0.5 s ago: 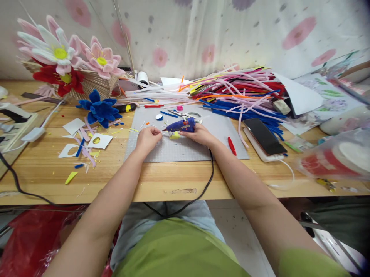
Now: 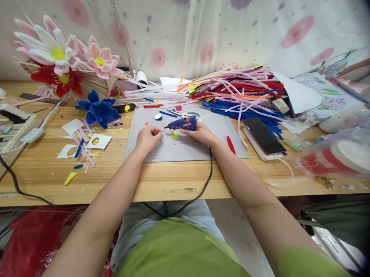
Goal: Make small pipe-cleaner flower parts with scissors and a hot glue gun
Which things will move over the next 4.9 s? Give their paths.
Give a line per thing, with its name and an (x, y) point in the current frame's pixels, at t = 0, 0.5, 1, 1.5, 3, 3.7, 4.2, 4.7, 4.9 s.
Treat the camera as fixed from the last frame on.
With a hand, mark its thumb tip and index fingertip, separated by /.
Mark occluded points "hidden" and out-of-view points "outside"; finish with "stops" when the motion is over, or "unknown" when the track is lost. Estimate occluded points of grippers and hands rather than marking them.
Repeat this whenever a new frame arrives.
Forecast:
blue hot glue gun: (183, 122) (220, 109) (216, 112) stops
left hand: (161, 134)/(162, 133) (158, 129)/(159, 130) (158, 129)/(159, 129) (160, 129)/(160, 129) (169, 134)/(168, 135) (168, 135)/(167, 134) (168, 135)/(168, 133) (164, 133)/(167, 130) (166, 133)/(168, 131)
right hand: (181, 131)/(181, 128) (213, 113)/(216, 116) (212, 126)/(221, 127) (177, 137)/(176, 130) (173, 131)/(176, 127) stops

